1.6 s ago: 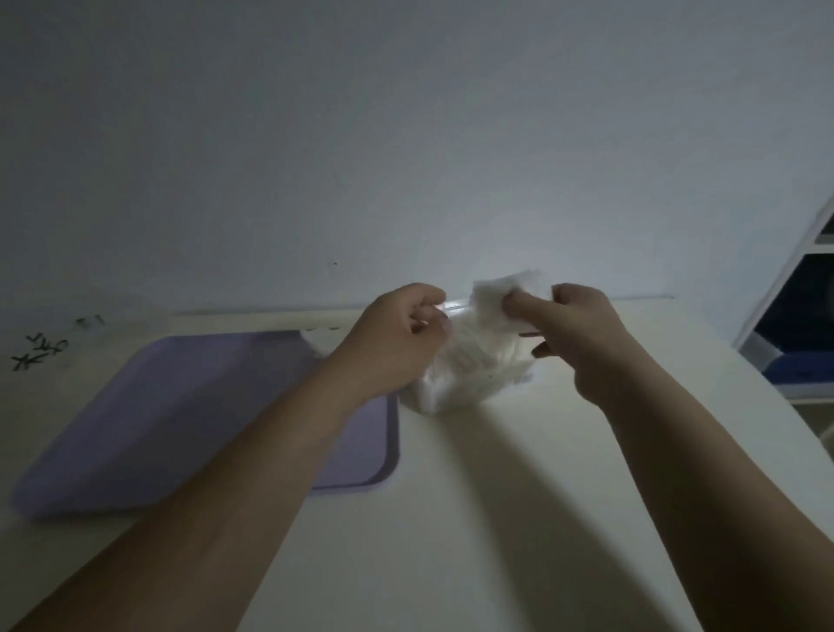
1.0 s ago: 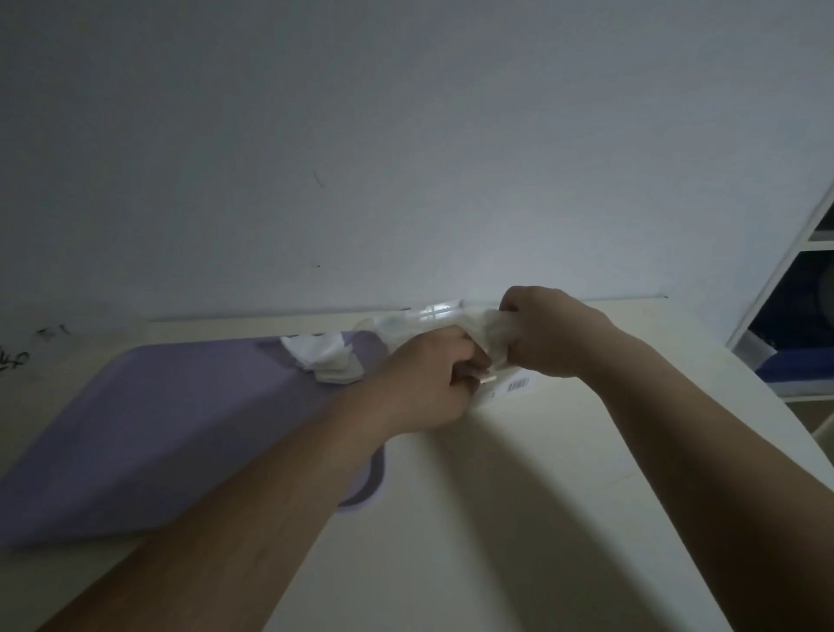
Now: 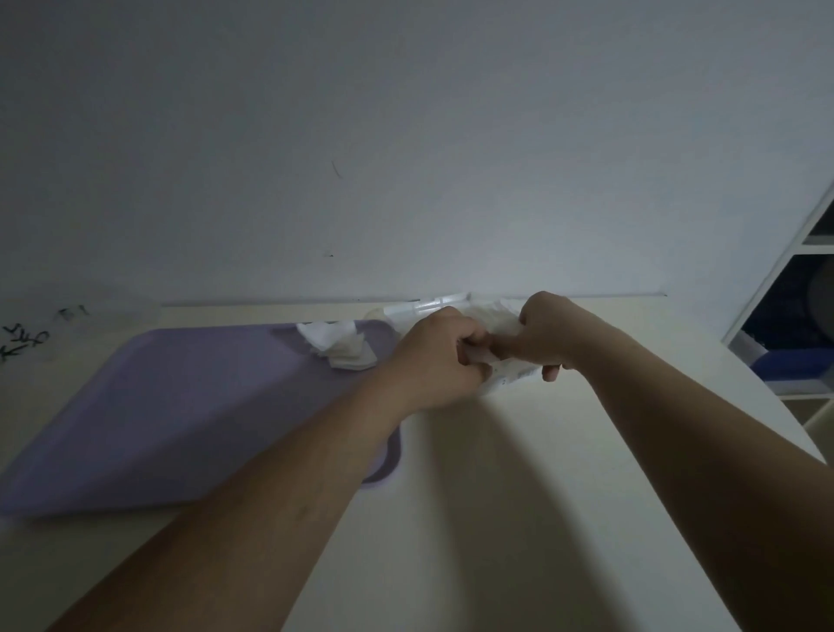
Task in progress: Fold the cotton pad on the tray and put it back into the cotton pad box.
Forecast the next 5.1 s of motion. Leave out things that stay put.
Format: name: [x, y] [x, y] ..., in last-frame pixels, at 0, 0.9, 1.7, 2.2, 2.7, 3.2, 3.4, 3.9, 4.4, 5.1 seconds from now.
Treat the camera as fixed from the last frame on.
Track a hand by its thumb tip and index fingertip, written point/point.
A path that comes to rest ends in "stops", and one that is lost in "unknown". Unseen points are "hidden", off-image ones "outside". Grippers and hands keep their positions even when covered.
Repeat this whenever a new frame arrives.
white cotton pad stack: [338, 344] [338, 344] [309, 382] [291, 395] [278, 407] [283, 365] [274, 369] [273, 374] [272, 365] [359, 335]
left hand: [484, 367]/[487, 351] [480, 362]/[487, 353] [290, 391]/[304, 373] [268, 379]/[283, 383] [282, 407]/[280, 373] [253, 372]/[251, 367] [269, 373]/[267, 356] [279, 373]/[265, 368] [282, 376]/[281, 363] [353, 379]/[335, 376]
right hand: [477, 349]/[529, 347] [497, 332]/[519, 345] [333, 378]/[333, 346] [310, 358]/[320, 375] [299, 396]/[313, 397] [338, 345]/[349, 328] [315, 363]/[326, 337] [316, 366]/[305, 333] [309, 375]/[288, 337] [384, 334]/[387, 295]

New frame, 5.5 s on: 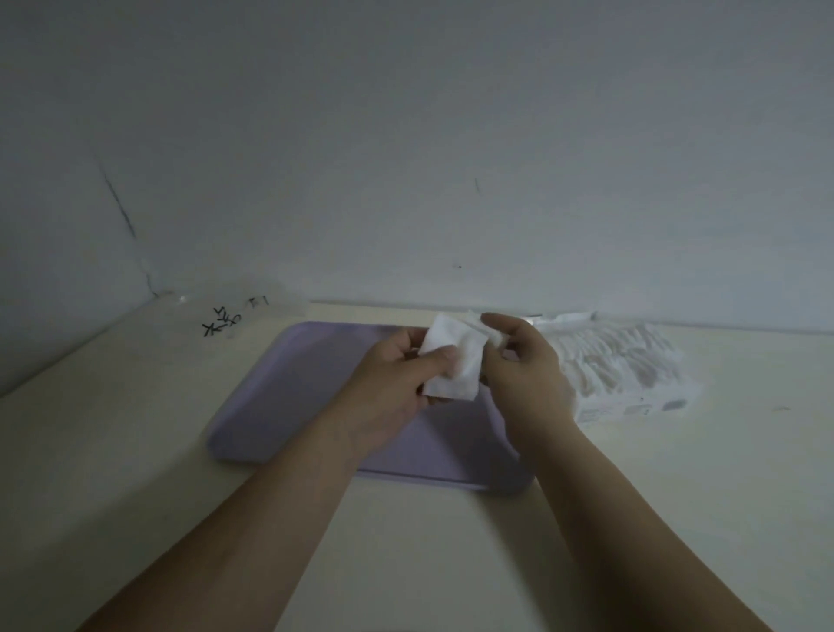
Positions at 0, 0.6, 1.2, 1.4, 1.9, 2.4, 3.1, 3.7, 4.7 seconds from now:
white cotton pad stack: [456, 354] [487, 350] [495, 363] [495, 365] [512, 359] [562, 332] [723, 334] [675, 340] hidden
left hand: [450, 353]/[454, 342] [485, 353]/[484, 348] [489, 375]/[483, 360] [489, 369]/[473, 368] [506, 371]/[502, 354] [547, 343]/[550, 340] [671, 376]/[697, 370] [655, 389]/[682, 374] [625, 345]/[638, 338]
right hand: [481, 350]/[481, 323] [491, 342]/[491, 329] [505, 363]/[501, 338] [514, 351]/[497, 341] [515, 366]/[503, 321] [559, 337]/[551, 332] [713, 341]/[717, 353] [699, 353]/[678, 349] [705, 354]/[706, 352]

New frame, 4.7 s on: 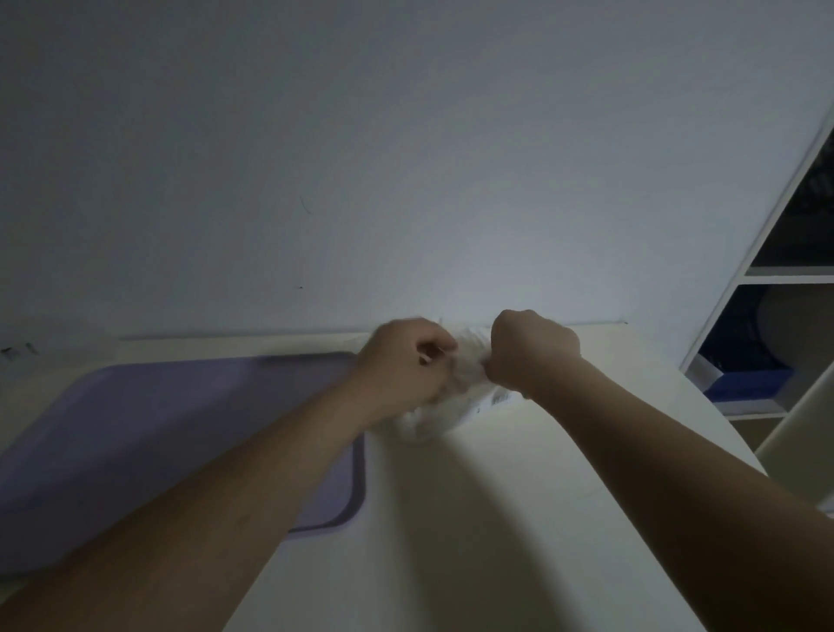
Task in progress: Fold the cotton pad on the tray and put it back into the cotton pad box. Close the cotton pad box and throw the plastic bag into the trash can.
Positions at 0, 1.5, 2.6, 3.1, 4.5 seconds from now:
clear plastic cotton pad box: [456, 384] [451, 390] [446, 364] stops
clear plastic bag with black writing: [46, 349] [46, 349] [46, 349] [121, 319] outside
left hand: [443, 359]/[453, 352] [436, 424]/[438, 374] [80, 406]/[80, 361] [29, 387]/outside outside
right hand: [509, 359]/[508, 358] [501, 372]/[499, 354] [174, 419]/[179, 396] [137, 416]/[144, 353] outside

